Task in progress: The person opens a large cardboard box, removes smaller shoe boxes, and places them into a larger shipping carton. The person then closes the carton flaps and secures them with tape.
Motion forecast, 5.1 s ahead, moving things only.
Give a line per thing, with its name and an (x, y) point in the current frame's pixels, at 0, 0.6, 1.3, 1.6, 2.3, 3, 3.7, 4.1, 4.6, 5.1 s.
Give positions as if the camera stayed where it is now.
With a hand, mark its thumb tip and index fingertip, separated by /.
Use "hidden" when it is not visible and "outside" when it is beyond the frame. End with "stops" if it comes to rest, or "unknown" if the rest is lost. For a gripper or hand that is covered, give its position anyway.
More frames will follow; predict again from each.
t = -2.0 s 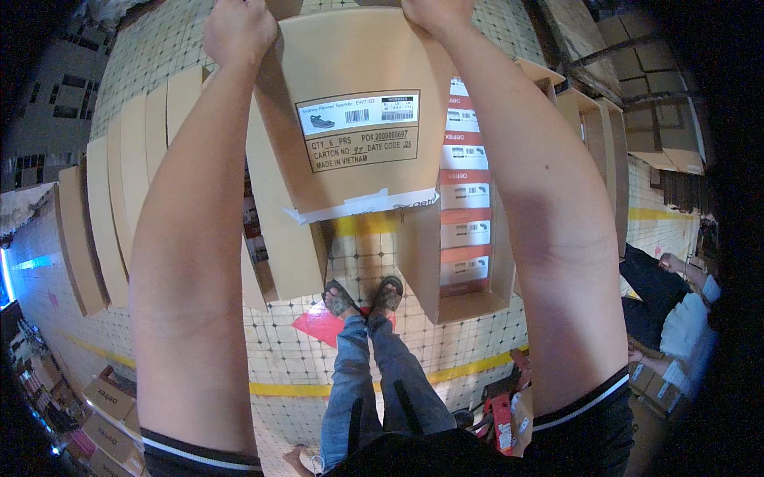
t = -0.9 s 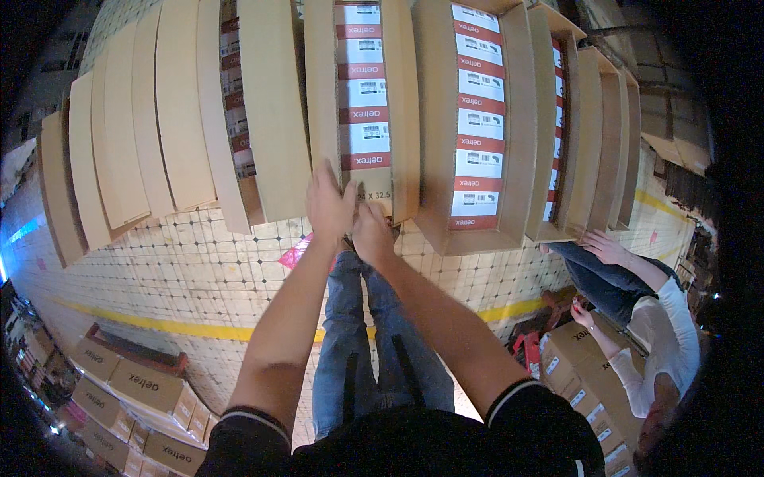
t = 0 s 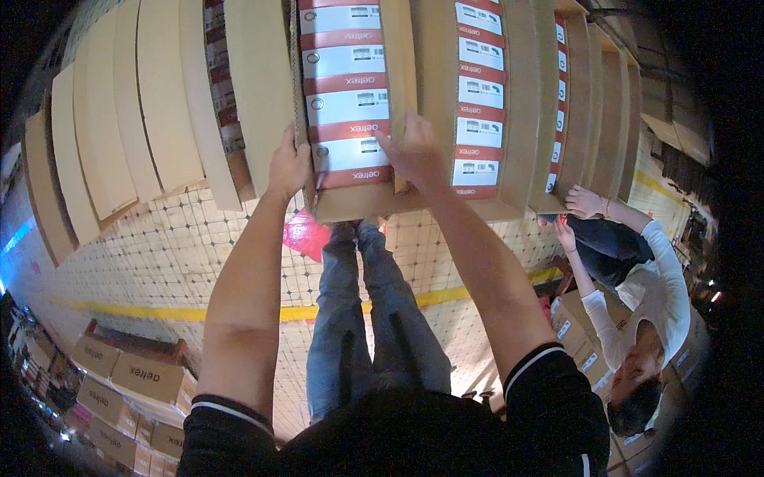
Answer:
long cardboard carton of shoe boxes: (349, 83) (362, 86) (364, 71) (361, 70) (359, 55) (348, 36) (350, 22) (350, 36) (339, 72) (339, 72)
long cardboard carton of shoe boxes: (227, 83) (227, 83) (227, 83) (227, 83) (227, 83) (227, 83) (227, 83) (227, 83) (239, 71) (240, 72)
left hand: (304, 143)/(294, 120) (303, 144)/(293, 120) (304, 83)/(287, 76) (304, 77)/(290, 71) (306, 82)/(294, 77) (303, 87)/(295, 80) (301, 93)/(293, 84) (318, 84)/(303, 78) (246, 214)/(228, 192) (235, 194)/(209, 167)
right hand: (394, 137)/(408, 122) (424, 122)/(433, 117) (421, 112)/(425, 118) (421, 115)/(427, 120) (419, 120)/(427, 124) outside (338, 236)/(343, 236) (309, 282)/(314, 270) (262, 224)/(273, 197) (286, 196)/(291, 169)

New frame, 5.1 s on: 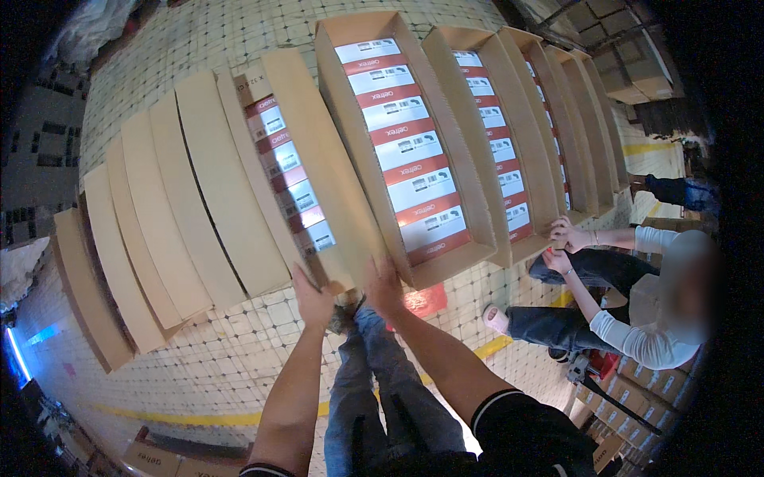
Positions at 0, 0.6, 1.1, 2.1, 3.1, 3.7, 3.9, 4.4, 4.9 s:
long cardboard carton of shoe boxes: (296, 176) (308, 177) (294, 140) (296, 139) (313, 175) (315, 203) (312, 202) (315, 194) (315, 186)
left hand: (324, 286)/(293, 264) (329, 307)/(303, 291) (190, 168)/(186, 164) (154, 32)/(150, 48) (307, 259)/(282, 242) (279, 269)/(272, 248) (280, 271)/(274, 250) (279, 271)/(270, 251) (239, 190)/(235, 186)
right hand: (366, 281)/(368, 256) (384, 273)/(388, 261) (347, 85)/(369, 96) outside (329, 248)/(332, 228) (361, 311)/(367, 301) (352, 247)/(358, 228) (367, 204)/(372, 197) (379, 207)/(382, 204)

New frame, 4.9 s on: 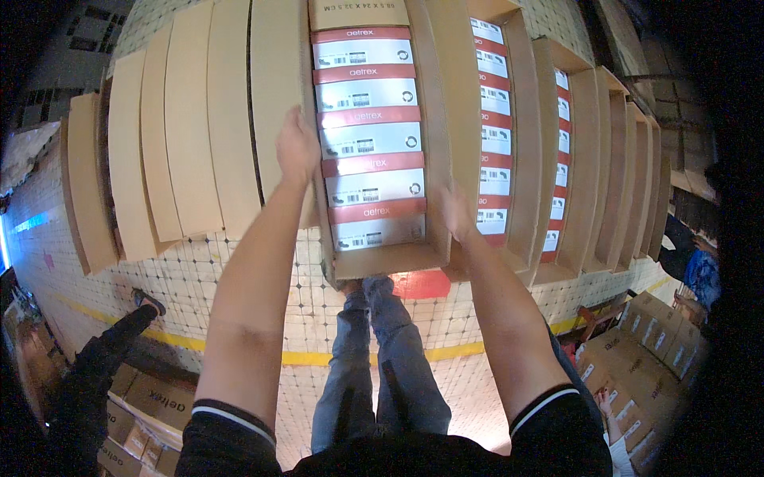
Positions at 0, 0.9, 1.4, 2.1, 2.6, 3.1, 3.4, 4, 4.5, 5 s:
long cardboard carton of shoe boxes: (372, 137) (369, 135) (368, 134) (368, 110) (354, 83) (354, 68) (353, 68) (354, 101) (351, 132) (351, 132)
left hand: (304, 112)/(297, 107) (299, 78)/(289, 90) (300, 74)/(289, 83) (298, 86)/(288, 91) (306, 90)/(298, 99) (307, 96)/(298, 101) (308, 99)/(300, 104) (313, 99)/(308, 103) (266, 244)/(239, 211) (236, 242)/(225, 226)
right hand: (439, 183)/(439, 180) (441, 195)/(444, 195) (441, 189)/(442, 187) (429, 200)/(435, 195) (387, 25)/(373, 35) outside outside (310, 323)/(317, 298) (289, 234)/(304, 206) (306, 236)/(316, 211)

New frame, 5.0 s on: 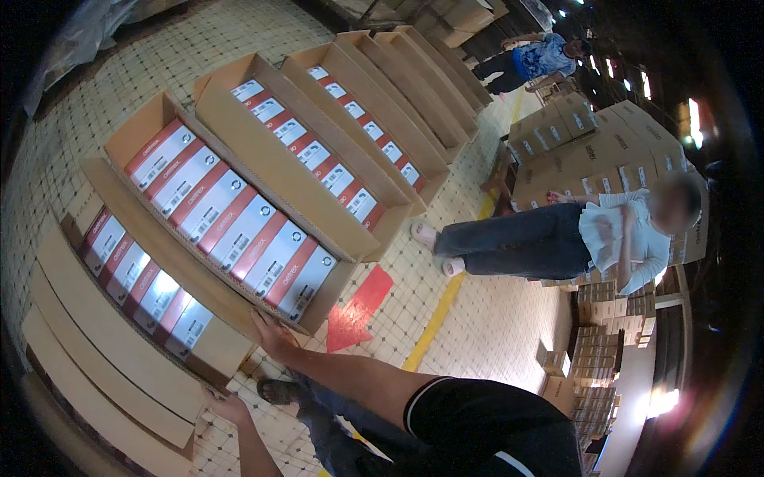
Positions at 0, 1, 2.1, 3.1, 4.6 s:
long cardboard carton of shoe boxes: (149, 286) (131, 235) (136, 238) (151, 251) (170, 277)
right hand: (262, 335)/(251, 311) (68, 78)/(94, 83) (74, 82)/(100, 83) (262, 351)/(258, 345) (194, 250)/(206, 239)

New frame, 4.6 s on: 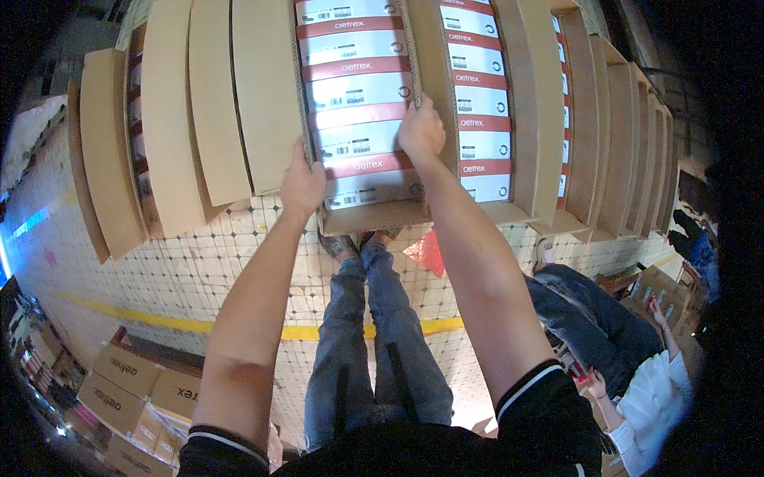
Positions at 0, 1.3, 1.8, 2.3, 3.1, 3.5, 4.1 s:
long cardboard carton of shoe boxes: (358, 101) (359, 59) (343, 56) (344, 42) (351, 63) stops
long cardboard carton of shoe boxes: (235, 93) (235, 93) (235, 93) (235, 93) (235, 93) (256, 78) (216, 59)
left hand: (316, 161)/(302, 134) (301, 69)/(292, 72) (303, 75)/(296, 73) (298, 73)/(293, 73) (292, 138)/(267, 116) (249, 204)/(224, 177) (172, 188)/(167, 176)
right hand: (410, 103)/(426, 103) (432, 113)/(439, 112) outside outside (298, 310)/(303, 284) (284, 194)/(290, 153) (268, 123)/(281, 123)

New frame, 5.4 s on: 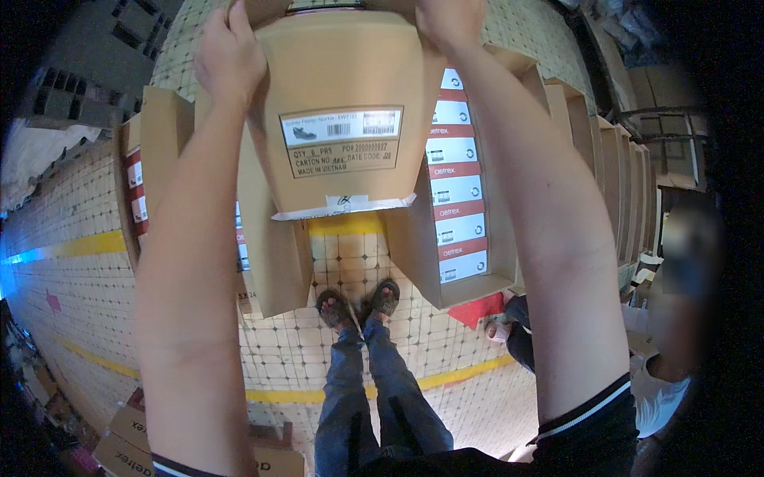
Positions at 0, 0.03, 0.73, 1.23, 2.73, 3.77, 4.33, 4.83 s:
long cardboard carton of shoe boxes: (340, 119) (342, 121) (355, 168) (346, 170) (344, 184) stops
left hand: (244, 0)/(233, 15) (244, 9)/(235, 22) (346, 270)/(318, 251) (309, 242)/(293, 224) (299, 204)/(285, 204) (286, 201)/(270, 205) stops
right hand: outside outside (366, 319)/(365, 307) (363, 252)/(374, 239) (398, 194)/(404, 197) (402, 198)/(409, 195) stops

